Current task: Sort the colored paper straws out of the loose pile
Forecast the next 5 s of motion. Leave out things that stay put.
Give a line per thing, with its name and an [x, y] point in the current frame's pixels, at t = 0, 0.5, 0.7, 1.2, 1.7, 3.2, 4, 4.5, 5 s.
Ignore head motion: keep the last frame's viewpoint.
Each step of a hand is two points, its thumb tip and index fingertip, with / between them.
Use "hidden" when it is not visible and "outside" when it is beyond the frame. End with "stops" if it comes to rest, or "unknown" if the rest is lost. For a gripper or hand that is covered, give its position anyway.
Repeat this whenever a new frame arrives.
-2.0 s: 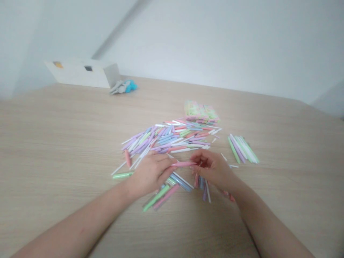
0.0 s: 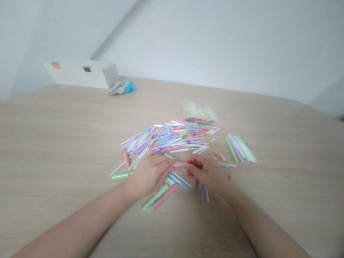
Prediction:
pink straw: [180, 165] [182, 159] [182, 159] [185, 160] [194, 164] [234, 149] [242, 150] stops
short coral tube: hidden hidden hidden hidden hidden [208, 174] [208, 175] [210, 174] [199, 173]
left hand: [173, 168]/[179, 164] [171, 162]/[175, 160] [171, 161]/[176, 163] [170, 161]/[175, 159] [171, 165]/[176, 160] [164, 160]/[169, 155] [164, 161]/[170, 159] [165, 160]/[172, 160] [174, 172]/[183, 158]
right hand: [186, 165]/[185, 169] [192, 159]/[190, 161] [192, 160]/[191, 161] [192, 161]/[190, 161] [188, 168]/[185, 170] [228, 152]/[232, 155] [208, 171]/[210, 176] [203, 166]/[210, 176] [195, 169]/[191, 172]

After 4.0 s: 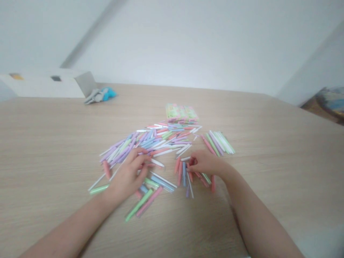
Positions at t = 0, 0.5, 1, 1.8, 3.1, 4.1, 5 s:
short coral tube: [190, 173] [191, 171] [174, 172] [156, 168] [157, 170] [153, 165] [153, 166]
long coral straw: [202, 179] [202, 179] [202, 179] [199, 177] [168, 162] [203, 143] hidden
left hand: [145, 165]/[152, 163] [146, 165]/[154, 164] [155, 176]/[163, 160] [156, 170]/[164, 167] [159, 174]/[166, 168] [155, 171]/[158, 171] [156, 172]/[159, 171]
right hand: [191, 169]/[193, 173] [186, 164]/[193, 173] [174, 169]/[171, 172] [193, 166]/[194, 167] [172, 162]/[171, 160] [201, 151]/[201, 152] [201, 142]/[198, 140]

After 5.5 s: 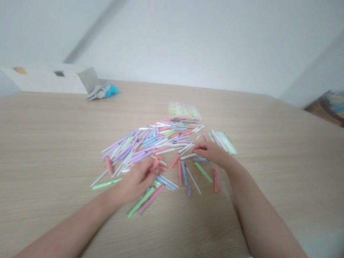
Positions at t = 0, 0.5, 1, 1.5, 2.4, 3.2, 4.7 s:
short coral tube: [155, 164] [155, 164] [153, 166] [156, 166] [149, 156] [146, 156] [149, 159]
left hand: [159, 170]/[161, 170] [159, 170]/[161, 171] [159, 168]/[163, 170] [164, 173]/[166, 172] [158, 164]/[158, 165] [158, 162]/[159, 161] [159, 165]/[159, 167]
right hand: [196, 153]/[195, 155] [190, 161]/[192, 164] [177, 162]/[175, 167] [164, 174]/[164, 177] [169, 161]/[169, 157] [168, 163]/[167, 161] [165, 170]/[155, 163]

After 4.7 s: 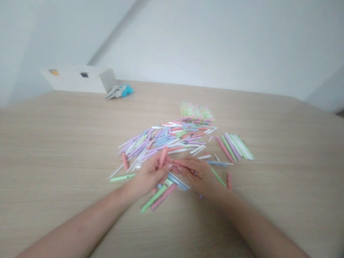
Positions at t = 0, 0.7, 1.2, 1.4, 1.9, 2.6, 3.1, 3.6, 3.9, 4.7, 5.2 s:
short coral tube: [163, 157] [169, 161] [173, 165] [173, 166] [174, 166] [173, 166] [173, 165] [172, 163] [171, 161] [172, 162] [172, 164]
thin white stick: [212, 195] [212, 195] [212, 195] [212, 195] [212, 195] [212, 195] [212, 195] [212, 195] [212, 195] [209, 185] [200, 165]
left hand: [174, 165]/[172, 166] [172, 167]/[177, 161] [174, 168]/[183, 165] [174, 169]/[182, 165] [172, 170]/[181, 165] [174, 170]/[181, 168] [175, 169]/[181, 169] [174, 167]/[180, 166] [173, 165]/[178, 163] [173, 166]/[177, 167] [175, 167]/[178, 169]
right hand: [179, 169]/[169, 162] [193, 158]/[190, 156] [187, 164]/[183, 165] [185, 165]/[180, 166] [185, 166]/[177, 166] [184, 166]/[179, 163] [184, 164]/[181, 163] [199, 147]/[195, 148] [204, 161]/[206, 165] [197, 171]/[204, 178] [201, 152]/[198, 145]

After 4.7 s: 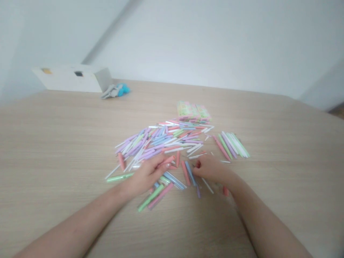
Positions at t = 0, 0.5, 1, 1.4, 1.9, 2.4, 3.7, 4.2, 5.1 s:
thin white stick: [205, 183] [196, 162] [190, 151] [189, 150] [180, 156] [178, 156] [173, 150] [174, 149] [176, 154]
tapered coral tube: [178, 159] [178, 159] [178, 159] [178, 159] [178, 159] [178, 159] [178, 161] [190, 151] [201, 144]
left hand: [170, 164]/[174, 166] [172, 165]/[175, 167] [171, 166]/[175, 167] [172, 166]/[176, 168] [173, 167]/[174, 171] [172, 164]/[178, 165] [168, 158]/[172, 157] [169, 159]/[173, 153] [169, 162]/[176, 162]
right hand: [194, 169]/[201, 176] [197, 150]/[194, 143] [206, 139]/[201, 141] [203, 141]/[198, 143] [186, 153]/[184, 154] [184, 153]/[181, 155] [181, 164]/[177, 164] [190, 148]/[190, 149] [204, 143]/[205, 138]

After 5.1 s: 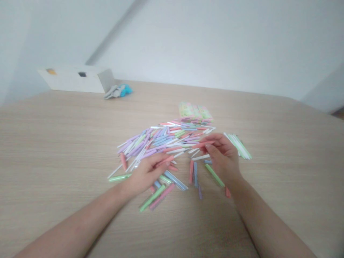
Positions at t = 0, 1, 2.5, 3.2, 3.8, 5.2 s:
tapered coral tube: [203, 145] [198, 149] [186, 158] [186, 157] [186, 158] [184, 160]
right hand: [206, 144]/[207, 139] [201, 149]/[202, 145] [187, 162]/[187, 157] [187, 159]/[187, 156] [186, 159]/[186, 160] [187, 157]/[192, 168]

